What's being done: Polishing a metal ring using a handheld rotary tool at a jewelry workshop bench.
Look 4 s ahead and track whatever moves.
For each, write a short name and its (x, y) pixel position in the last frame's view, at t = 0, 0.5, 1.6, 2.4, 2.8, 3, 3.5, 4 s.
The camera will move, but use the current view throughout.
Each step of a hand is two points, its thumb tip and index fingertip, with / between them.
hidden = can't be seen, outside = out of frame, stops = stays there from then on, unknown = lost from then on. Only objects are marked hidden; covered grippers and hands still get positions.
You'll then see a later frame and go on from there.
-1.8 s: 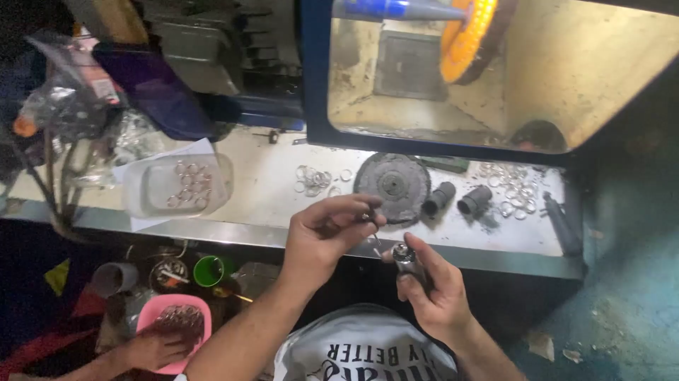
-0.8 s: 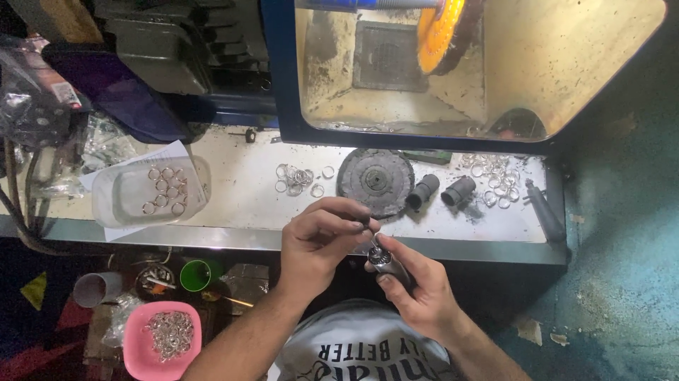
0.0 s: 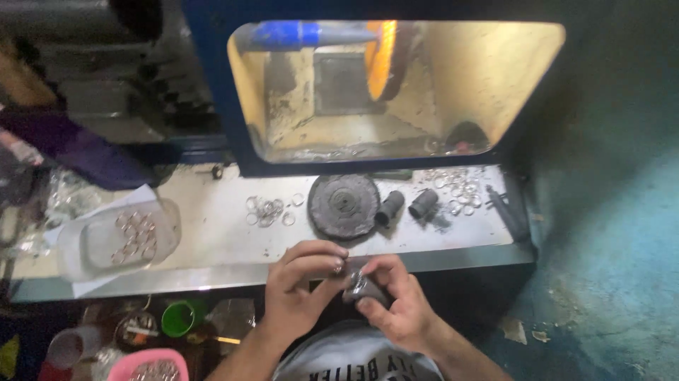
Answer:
rotary tool handpiece: (367, 289) (366, 293) (328, 257) (358, 270) (366, 270) (368, 271) (368, 269) (374, 275)
small polishing wheel bit: (354, 275) (348, 280) (317, 234) (355, 252) (378, 266) (382, 267) (382, 264) (390, 269)
chuck key with dark handle: (506, 214) (506, 214) (362, 242) (390, 265) (403, 275) (414, 287) (412, 284) (421, 281)
left hand: (348, 274)/(338, 266) (368, 310)/(389, 297) (313, 235)/(344, 253) (355, 252)/(366, 276) (375, 267)/(374, 286) (377, 267)/(379, 283) (380, 264)/(378, 282) (389, 273)/(385, 279)
right hand: (362, 302)/(366, 273) (392, 296)/(387, 286) (358, 259)/(361, 239) (389, 277)/(392, 254) (407, 283)/(402, 265) (395, 313)/(410, 277) (397, 294)/(410, 269) (406, 283)/(407, 272)

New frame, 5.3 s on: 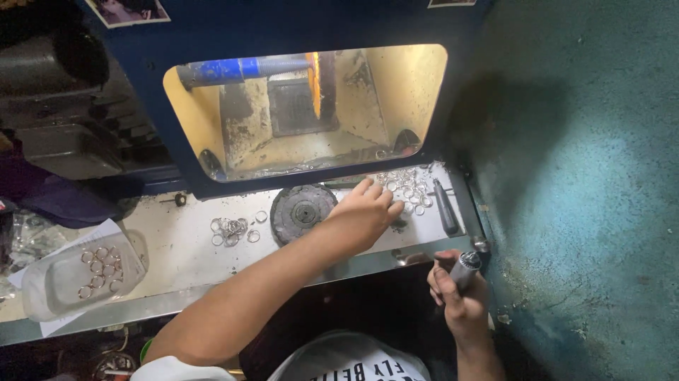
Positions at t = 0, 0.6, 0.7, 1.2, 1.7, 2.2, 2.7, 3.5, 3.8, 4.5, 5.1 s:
rotary tool handpiece: (464, 271) (423, 259) (421, 258) (393, 274) (368, 292) (368, 277) (349, 254) (431, 198) (407, 184) (412, 181) (401, 176)
small polishing wheel bit: (478, 246) (423, 231) (421, 231) (381, 252) (359, 273) (352, 271) (331, 247) (414, 173) (387, 167) hidden hidden
dark rubber finger sleeve: (347, 214) (347, 214) (343, 217) (352, 271) (320, 298) (325, 279) (306, 267) (298, 230) stops
dark rubber finger sleeve: (395, 215) (301, 277) (305, 280) (325, 298) (286, 346) (305, 319) (306, 306) (302, 245) (304, 243) (302, 245) (302, 248)
left hand: (383, 219)/(391, 210) (293, 284)/(330, 248) (327, 265)/(349, 227) (339, 292)/(353, 280) (303, 341)/(297, 303) (320, 318)/(316, 281) (316, 304)/(323, 255) (313, 243)/(305, 213) (316, 241)/(307, 210) (312, 240)/(310, 223) (310, 243)/(310, 229)
right hand: (436, 272)/(434, 262) (398, 259)/(401, 248) (396, 260)/(399, 246) (371, 283)/(370, 253) (346, 298)/(346, 288) (344, 280)/(346, 272) (321, 266)/(323, 247) (418, 203)/(432, 184) (398, 190)/(402, 165) (402, 182)/(409, 163) (391, 179)/(401, 159)

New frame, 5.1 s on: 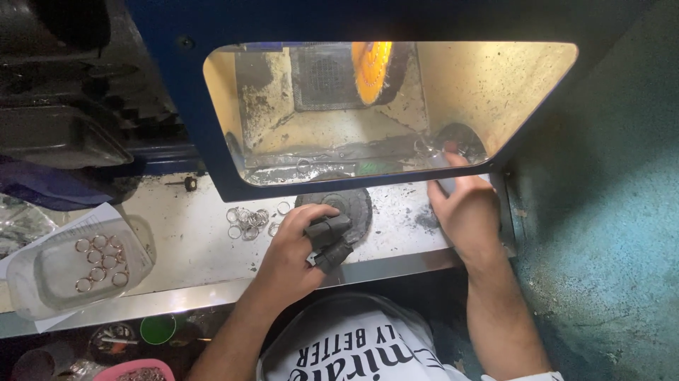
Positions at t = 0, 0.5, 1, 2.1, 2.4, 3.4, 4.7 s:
rotary tool handpiece: (445, 178) (403, 208) (373, 206) (411, 207) (419, 206) (420, 201) (396, 241)
dark rubber finger sleeve: (328, 230) (324, 225) (339, 223) (338, 229) (336, 227) (371, 202) (340, 232)
dark rubber finger sleeve: (334, 256) (332, 256) (349, 256) (353, 252) (351, 252) (375, 225) (346, 252)
silver metal ring: hidden (385, 225) (355, 234) (354, 238) (355, 237) hidden (352, 240)
left hand: (343, 249)/(342, 234) (343, 246)/(339, 227) (342, 247)/(339, 238) (361, 249)/(341, 234) (339, 249)/(344, 239) (356, 226)/(365, 214) (337, 251)/(342, 238)
right hand: (433, 180)/(447, 158) (379, 226)/(383, 195) (355, 232)/(362, 199) (401, 211)/(416, 190) (408, 210)/(425, 191) (415, 209)/(426, 186) (372, 246)/(392, 227)

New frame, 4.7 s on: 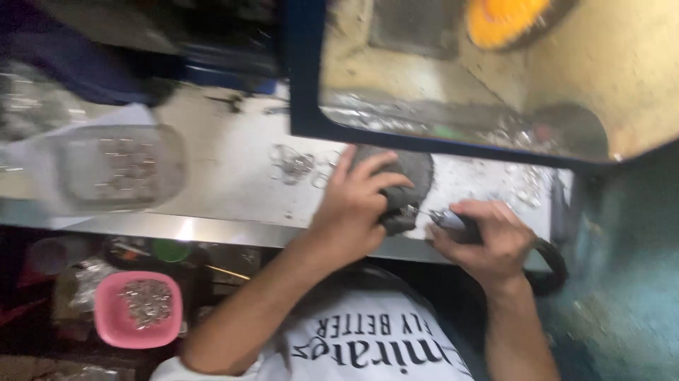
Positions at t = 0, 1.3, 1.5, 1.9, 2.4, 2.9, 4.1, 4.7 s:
rotary tool handpiece: (456, 224) (456, 216) (454, 214) (453, 214) stops
right hand: (426, 222)/(456, 207) (430, 217)/(449, 198) (429, 216)/(447, 197) (428, 216)/(447, 197) (427, 216)/(444, 196) (428, 221)/(453, 197) (426, 219)/(449, 199) (424, 219)/(448, 199)

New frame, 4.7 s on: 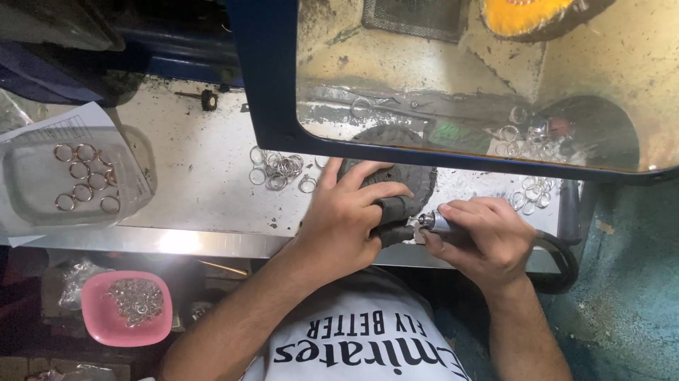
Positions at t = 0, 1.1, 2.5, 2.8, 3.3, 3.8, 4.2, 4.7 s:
left hand: (370, 229)/(381, 227) (371, 228)/(388, 225) (369, 228)/(371, 233) (374, 230)/(380, 233) (372, 228)/(376, 231) (372, 232)/(373, 233) (379, 235)/(378, 234) (377, 233)/(374, 239)

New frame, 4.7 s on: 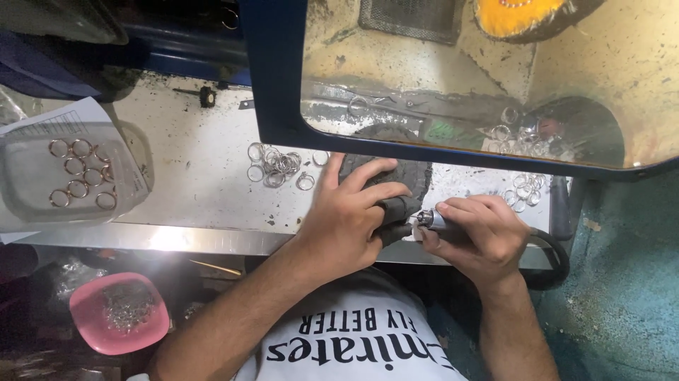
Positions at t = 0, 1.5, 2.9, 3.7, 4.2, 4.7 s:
rotary tool handpiece: (443, 222) (443, 222) (446, 221) (446, 223) (445, 224) (493, 224)
small polishing wheel bit: (411, 219) (408, 219) (408, 218) (408, 220) (409, 221) (461, 200)
left hand: (374, 229)/(371, 235) (369, 227)/(382, 226) (373, 226)/(384, 226) (379, 225)/(394, 222) (374, 229)/(378, 231) (401, 234)/(385, 216)
right hand: (418, 230)/(444, 208) (419, 227)/(444, 207) (420, 227)/(443, 208) (423, 230)/(444, 209) (421, 230)/(445, 209) (465, 222)/(501, 212)

